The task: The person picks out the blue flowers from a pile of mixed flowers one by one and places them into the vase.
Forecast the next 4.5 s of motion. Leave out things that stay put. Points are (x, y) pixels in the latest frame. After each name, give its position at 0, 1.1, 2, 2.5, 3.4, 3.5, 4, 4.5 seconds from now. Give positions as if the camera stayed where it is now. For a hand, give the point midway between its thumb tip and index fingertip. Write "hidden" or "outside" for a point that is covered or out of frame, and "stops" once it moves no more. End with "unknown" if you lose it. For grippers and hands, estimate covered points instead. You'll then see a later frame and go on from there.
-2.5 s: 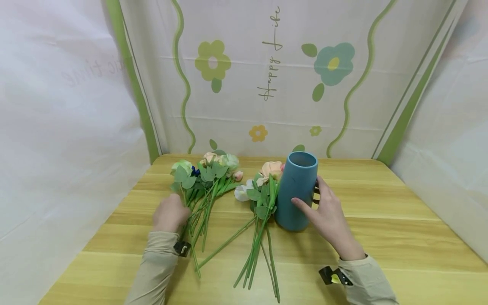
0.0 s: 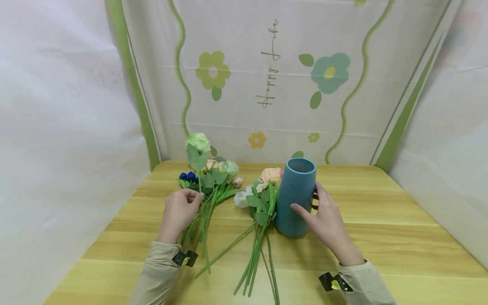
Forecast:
light green rose with leafy stem: (199, 169) (255, 180) (271, 188) stops
left hand: (201, 198) (252, 215) (267, 220) (268, 221) (254, 212) (242, 207) (190, 207) (194, 213)

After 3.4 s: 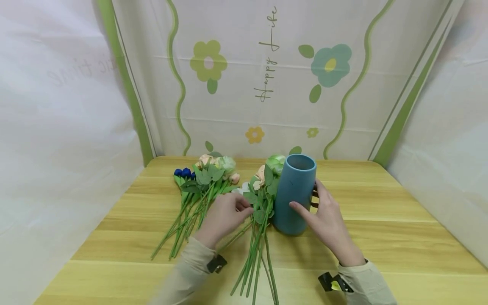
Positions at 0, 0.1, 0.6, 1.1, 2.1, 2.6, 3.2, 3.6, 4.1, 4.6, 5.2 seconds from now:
pale green rose with leafy stem: (213, 182) (213, 182) (213, 182) (213, 182) (213, 182) (213, 183) (212, 180) (210, 170) (212, 165) (220, 165) (245, 164)
left hand: (252, 212) (240, 207) (185, 206) (189, 212) (186, 216) (190, 218) (188, 214) (196, 205) (202, 201) (209, 202) (229, 206)

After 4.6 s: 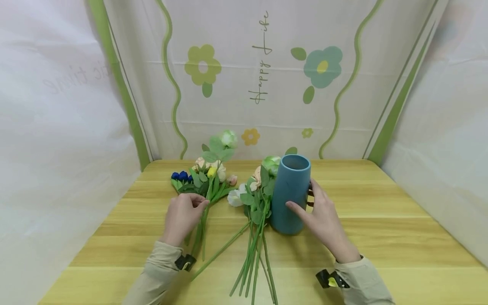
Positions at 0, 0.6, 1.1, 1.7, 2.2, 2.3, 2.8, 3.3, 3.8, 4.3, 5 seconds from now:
pale green rose with leafy stem: (217, 168) (242, 166) (265, 173) (268, 182) stops
yellow tulip: (209, 196) (209, 196) (209, 196) (209, 196) (209, 196) (209, 196) (209, 196) (209, 196) (209, 199) (208, 199) (225, 190)
left hand: (207, 204) (227, 208) (245, 219) (250, 231) (253, 234) (253, 234) (225, 214) (197, 225) (200, 226) (196, 226) (220, 221)

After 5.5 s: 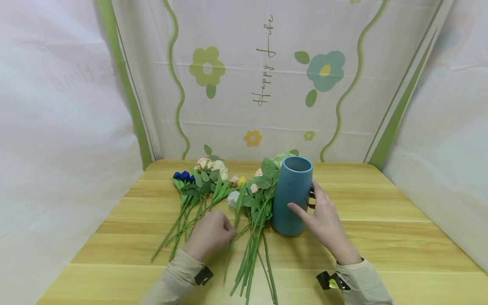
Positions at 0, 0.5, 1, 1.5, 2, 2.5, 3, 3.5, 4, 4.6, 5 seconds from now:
left hand: (229, 239) (235, 252) (235, 251) (231, 244) (201, 220) (197, 222) (198, 230) (198, 231) (194, 227) (201, 224) (217, 218)

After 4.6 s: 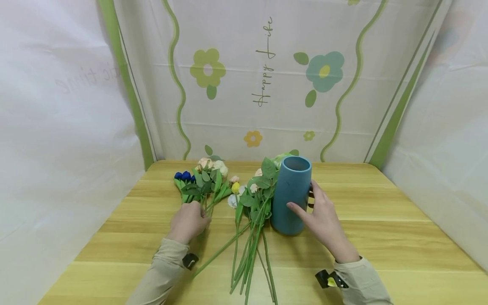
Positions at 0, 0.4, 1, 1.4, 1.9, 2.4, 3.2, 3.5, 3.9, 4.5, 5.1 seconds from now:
cream white tulip: (215, 192) (221, 186) (240, 202) (242, 201) (242, 202) (239, 203) stops
left hand: (201, 224) (217, 217) (235, 231) (241, 238) (239, 247) (234, 248) (215, 224) (197, 219) (190, 225) (188, 227) (187, 223)

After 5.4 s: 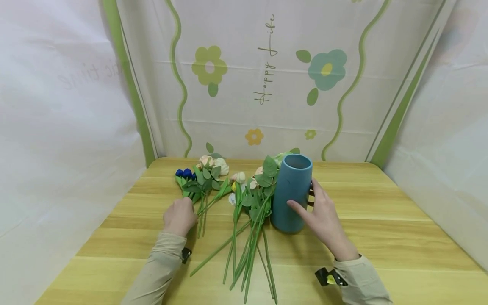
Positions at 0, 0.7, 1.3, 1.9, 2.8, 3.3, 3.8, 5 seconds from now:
pink tulip: (219, 195) (219, 196) (222, 200) (224, 204) (231, 206) (245, 190) (246, 200) (245, 199)
left hand: (188, 219) (190, 220) (208, 222) (208, 233) (229, 225) (236, 227) (243, 233) (219, 203)

